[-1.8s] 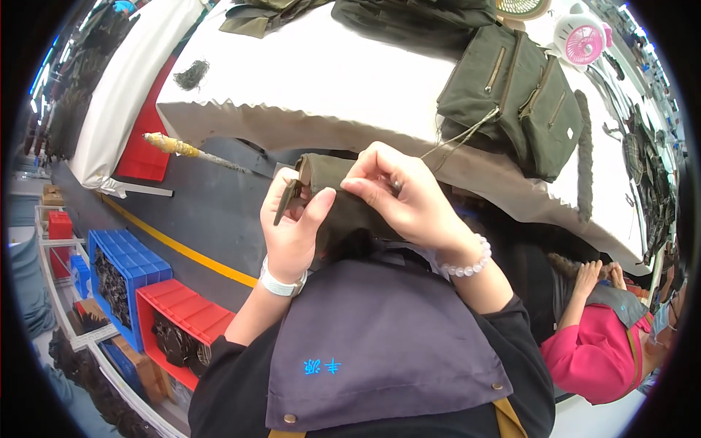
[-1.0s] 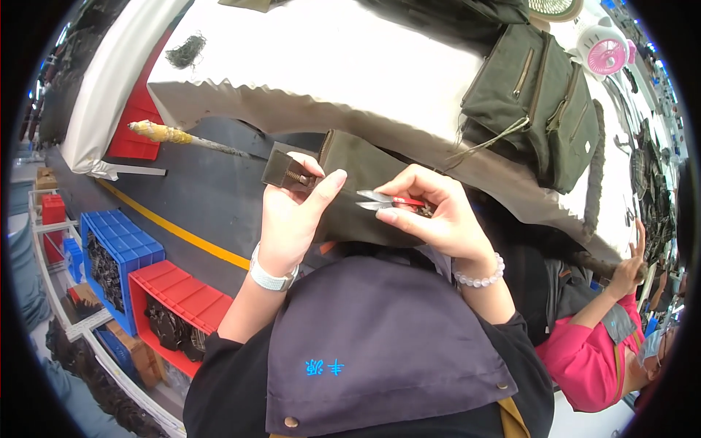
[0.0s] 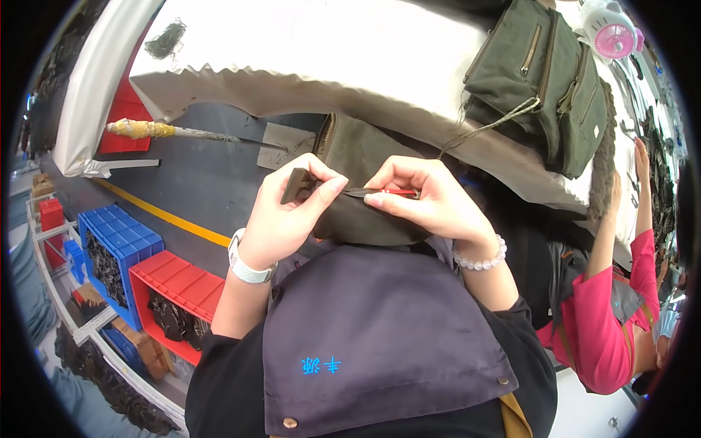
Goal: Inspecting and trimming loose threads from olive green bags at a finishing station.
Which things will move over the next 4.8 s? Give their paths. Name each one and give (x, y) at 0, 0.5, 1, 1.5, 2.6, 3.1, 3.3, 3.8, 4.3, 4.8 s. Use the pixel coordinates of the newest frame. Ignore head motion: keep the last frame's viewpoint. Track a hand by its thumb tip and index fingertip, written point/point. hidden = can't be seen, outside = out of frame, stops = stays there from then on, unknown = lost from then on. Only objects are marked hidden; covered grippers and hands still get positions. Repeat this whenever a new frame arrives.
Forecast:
olive green zippered bag: (364, 177) (368, 178) (369, 178) (368, 179) (373, 176) (373, 171) stops
red-handled thread snips: (386, 193) (386, 196) (387, 201) (399, 174) (388, 171) (403, 195) (403, 194) (387, 181) (417, 167) (396, 190)
left hand: (340, 182)/(337, 184) (342, 181)/(341, 187) (349, 191)/(344, 197) (326, 182)/(321, 161) (345, 199)/(335, 165) (341, 194)/(341, 169) (341, 192)/(341, 169) (339, 179)/(338, 157) (340, 185)/(342, 163) (348, 185)/(350, 163)
right hand: (373, 202)/(374, 200) (373, 205)/(375, 202) (375, 209)/(378, 207) (380, 193)/(381, 185) (366, 176)/(376, 165) (378, 201)/(381, 177) (376, 199)/(382, 177) (364, 187)/(381, 164) (400, 173)/(414, 155) (380, 199)/(391, 183)

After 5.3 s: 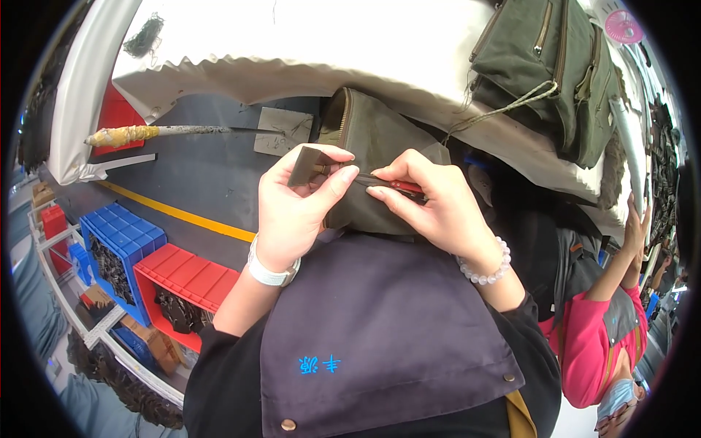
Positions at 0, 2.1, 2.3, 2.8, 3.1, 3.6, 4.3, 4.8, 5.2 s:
olive green zippered bag: (375, 162) (387, 164) (388, 165) (394, 167) stops
red-handled thread snips: (394, 185) (399, 190) (404, 185) (410, 194) (414, 191) (413, 194) (410, 193) (410, 193) (416, 207)
left hand: (349, 171)/(348, 156) (340, 176)/(353, 160) (343, 180)/(356, 162) (353, 185)/(362, 163) (360, 182)/(366, 158) (358, 182)/(365, 160) (355, 181)/(365, 161) (360, 181)/(366, 161) (352, 170)/(362, 161)
right hand: (375, 195)/(388, 179) (382, 201)/(394, 177) (387, 197)/(399, 174) (395, 204)/(407, 185) (399, 202)/(411, 184) (396, 200)/(410, 187) (394, 205)/(405, 185) (395, 204)/(405, 188) (415, 176)/(420, 162)

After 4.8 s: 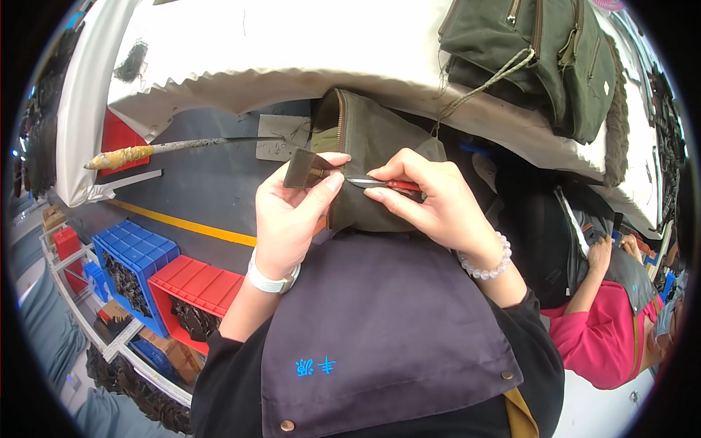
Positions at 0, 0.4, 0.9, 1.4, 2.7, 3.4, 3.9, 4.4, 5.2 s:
olive green zippered bag: (372, 160) (373, 163) (398, 141) (430, 150) (387, 179) (388, 175) (382, 171) (382, 169) (385, 177)
red-handled thread snips: (389, 185) (393, 199) (398, 221) (406, 253) (461, 157) (468, 169) (432, 188) (433, 190) (445, 157)
left hand: (336, 178)/(340, 157) (326, 168)/(337, 158) (359, 198)/(382, 138) (327, 177)/(347, 141) (374, 195)/(365, 149) (379, 187)/(362, 144) (379, 185)/(376, 155) (381, 186)/(392, 172) (361, 165)/(364, 133)
right hand: (374, 198)/(384, 180) (391, 167)/(397, 153) (364, 197)/(402, 177) (401, 211)/(402, 179) (413, 161)/(415, 153) (424, 170)/(434, 154) (416, 198)/(429, 184) (419, 198)/(434, 183) (414, 163)/(411, 166)

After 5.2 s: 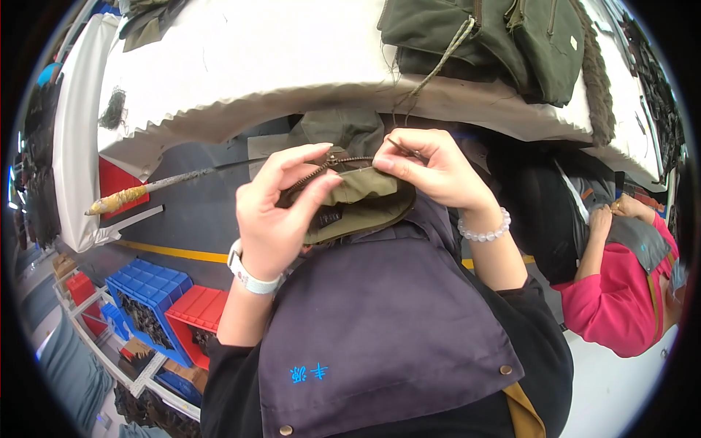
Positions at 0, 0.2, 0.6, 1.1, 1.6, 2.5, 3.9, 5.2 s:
olive green zippered bag: (350, 181) (329, 177) (313, 147) (304, 174) (306, 178) (327, 166) (309, 202) (319, 211)
red-handled thread snips: (407, 150) (398, 129) hidden hidden hidden hidden (382, 161) (383, 156)
left hand: (325, 174)/(321, 143) (255, 138)/(260, 123) (254, 178)/(232, 163) (223, 216)/(243, 195) (221, 224)/(234, 204) (235, 166)/(265, 167) (298, 177)/(314, 173) (319, 168)/(327, 172)
right hand: (376, 162)/(377, 166) (371, 133)/(372, 151) (379, 89)/(360, 100) (533, 134)/(458, 84) (459, 110)/(471, 125) (470, 61)/(456, 34) (339, 183)/(350, 163) (339, 159)/(346, 163)

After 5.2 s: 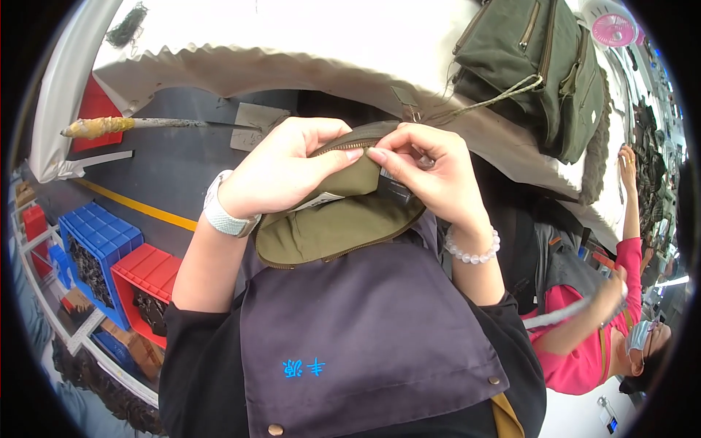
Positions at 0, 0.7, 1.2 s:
olive green zippered bag: (342, 197) (336, 165) (326, 127)
red-handled thread snips: (422, 161) (479, 155) (383, 149)
left hand: (358, 153)/(362, 159) (300, 149)/(311, 140) (307, 220)/(253, 187)
right hand: (378, 150)/(381, 156) (419, 172)/(450, 114) (326, 121)/(345, 16)

